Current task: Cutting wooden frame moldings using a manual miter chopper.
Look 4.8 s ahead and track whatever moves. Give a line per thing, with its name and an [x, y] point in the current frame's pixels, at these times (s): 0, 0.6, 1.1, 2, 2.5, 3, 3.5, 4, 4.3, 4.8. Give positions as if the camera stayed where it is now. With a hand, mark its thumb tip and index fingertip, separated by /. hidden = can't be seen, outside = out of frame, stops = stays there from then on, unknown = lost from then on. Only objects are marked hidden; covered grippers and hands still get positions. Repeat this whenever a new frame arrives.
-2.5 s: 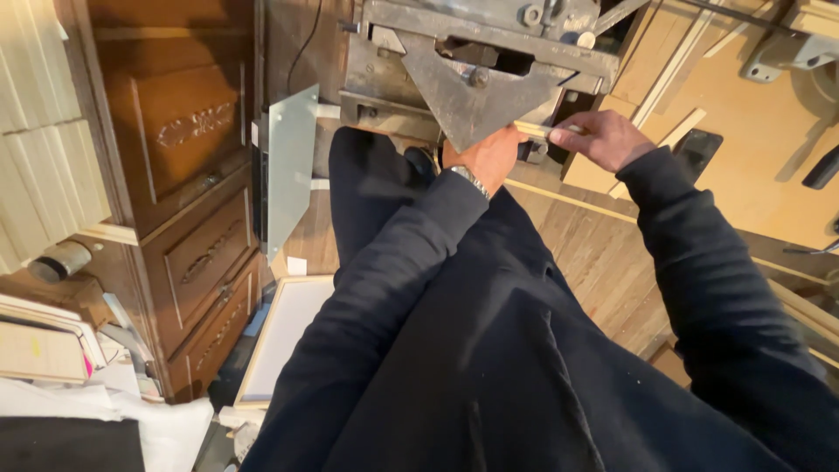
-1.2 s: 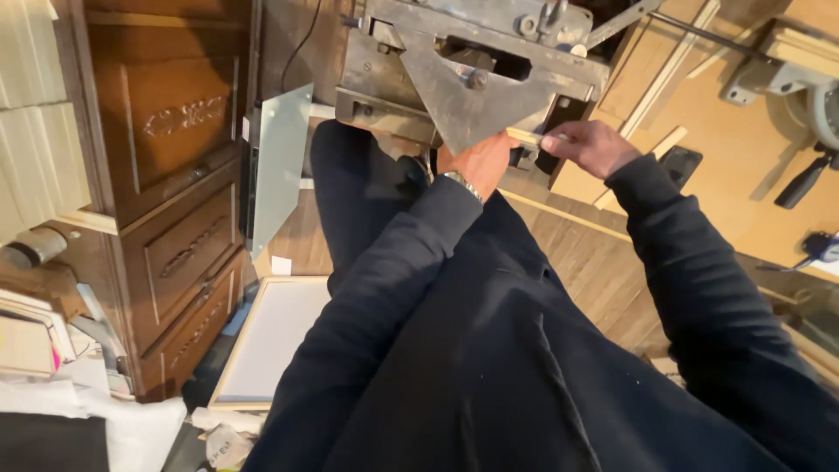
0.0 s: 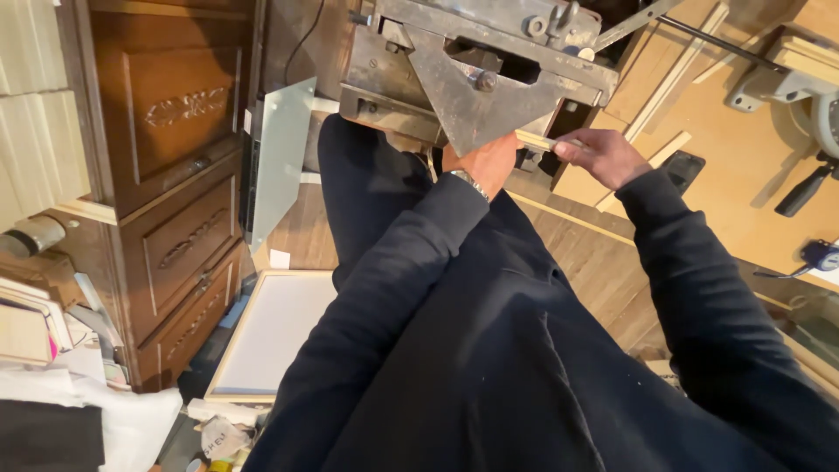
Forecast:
short wooden molding strip: [535, 140] [530, 138] [531, 138] [532, 135] [567, 148] [582, 195] [531, 228] [441, 247] [414, 251] [407, 252]
short wooden molding strip: hidden hidden hidden hidden hidden [568, 195] [518, 225] [429, 246] [402, 250] [395, 250]
left hand: [514, 141]/[512, 136] [509, 136]/[502, 129] [511, 149]/[512, 141] [513, 142]/[511, 136] [516, 148]/[516, 139] [505, 141]/[505, 129] [479, 232]/[479, 239] [449, 205]/[453, 191] [417, 205]/[419, 190] [402, 211]/[409, 197]
right hand: [557, 148]/[558, 147] [554, 146]/[556, 145] [555, 147]/[558, 147] [555, 145]/[557, 142] [619, 171]/[616, 171] [597, 230]/[566, 225] [532, 267]/[496, 265] [449, 276]/[413, 285] [425, 278]/[389, 292] [418, 281]/[389, 281]

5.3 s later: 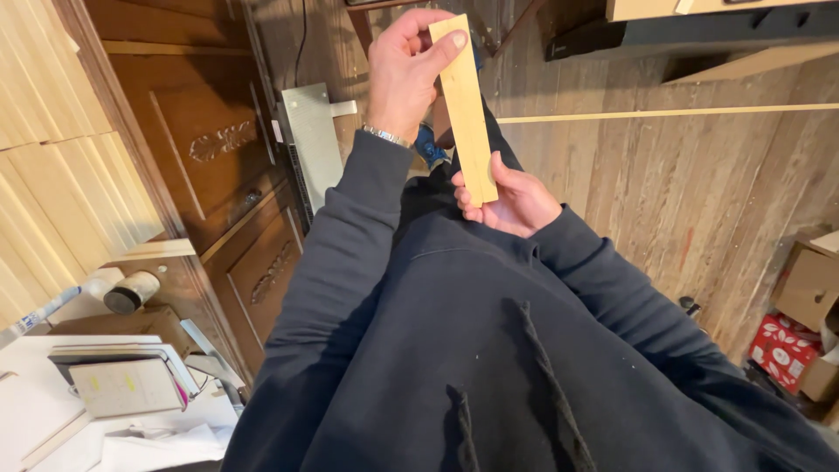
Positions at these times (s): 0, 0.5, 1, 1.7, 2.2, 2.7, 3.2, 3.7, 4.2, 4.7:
short wooden molding strip: [473, 109] [465, 108] [466, 107] [533, 127] [551, 112] [673, 59] [694, 9] outside outside outside
short wooden molding strip: [458, 114] [450, 113] [449, 111] [465, 98] [493, 76] outside outside outside outside [704, 29]
thin wooden molding strip: outside outside outside outside outside outside outside outside outside [719, 13]
small wood offcut: hidden hidden hidden hidden hidden hidden hidden [610, 12] [558, 58] [536, 113]
left hand: [459, 37]/[456, 17] [450, 42]/[443, 18] [476, 129]/[462, 97] [493, 146]/[480, 133] [503, 114]/[505, 111] [617, 16]/[609, 13] outside [620, 8]/[608, 5] [566, 56]/[557, 54] [541, 109]/[535, 106]
right hand: [498, 152]/[458, 181] [493, 150]/[452, 181] [494, 146]/[456, 167] [472, 177]/[482, 148] [495, 163]/[493, 167] [603, 89]/[570, 72] [652, 60]/[631, 59] [687, 3]/[684, 17] [695, 22]/[688, 31] outside

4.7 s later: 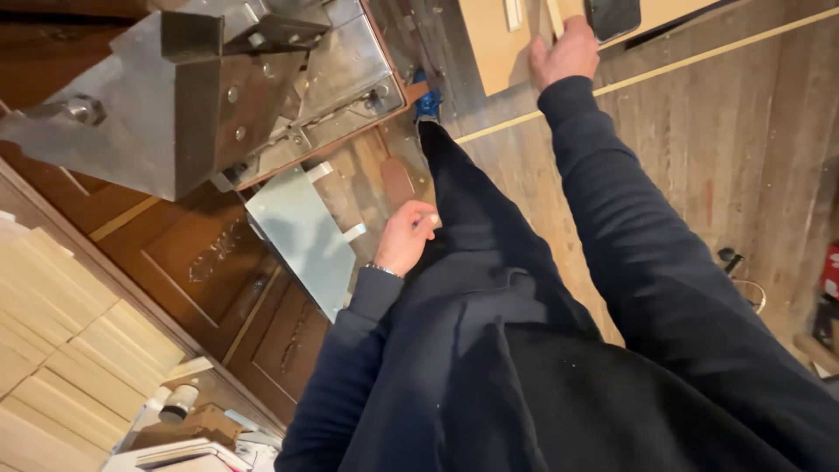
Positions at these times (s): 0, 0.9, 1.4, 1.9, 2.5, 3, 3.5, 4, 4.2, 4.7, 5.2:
short wooden molding strip: [556, 18] [639, 180] [785, 275] outside outside outside outside outside outside outside [731, 86]
short wooden molding strip: [580, 85] [622, 175] [764, 275] outside outside outside outside hidden hidden hidden hidden
thin wooden molding strip: [583, 70] [626, 169] [754, 265] outside outside outside outside hidden hidden hidden hidden
small wood offcut: [431, 222] [502, 282] hidden hidden hidden hidden hidden hidden hidden hidden hidden
left hand: [433, 219]/[431, 213] [503, 281]/[502, 278] [535, 250]/[520, 246] [749, 177]/[734, 165] outside outside outside outside outside [831, 298]/[813, 297] [773, 229]/[769, 233]
right hand: [537, 37]/[562, 28] [616, 222]/[624, 221] [754, 311]/[756, 306] outside outside outside outside outside outside outside [765, 83]/[766, 77]

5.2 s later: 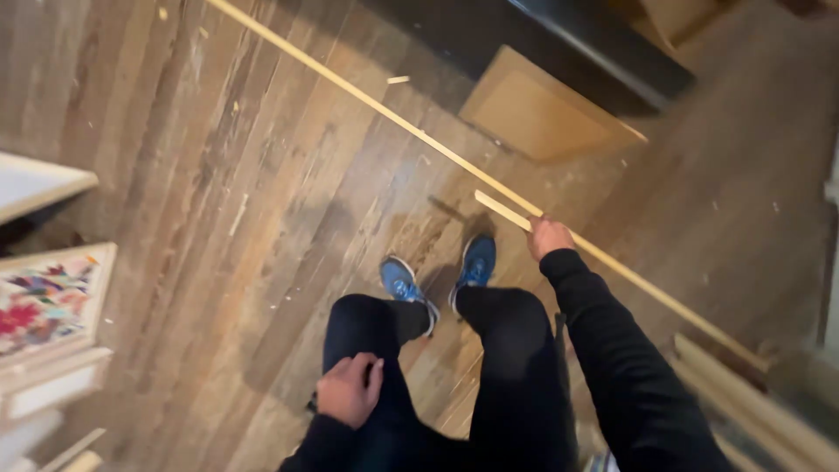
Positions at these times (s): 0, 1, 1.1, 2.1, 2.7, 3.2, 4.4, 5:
short wooden molding strip: [505, 211] [470, 170] [466, 171] [500, 196] [485, 229] [108, 79] hidden hidden
long wooden molding: [485, 177] [442, 152] [441, 157] [459, 200] [436, 248] [238, 119] hidden hidden
left hand: [379, 365]/[372, 367] [374, 324]/[368, 326] [370, 324]/[364, 324] [412, 98]/[411, 93] [380, 188]/[380, 189] outside unknown
right hand: [528, 235]/[533, 232] [486, 188]/[491, 174] [483, 185]/[487, 173] [495, 209]/[505, 205] [486, 250]/[494, 240] [99, 181]/[162, 147] unknown

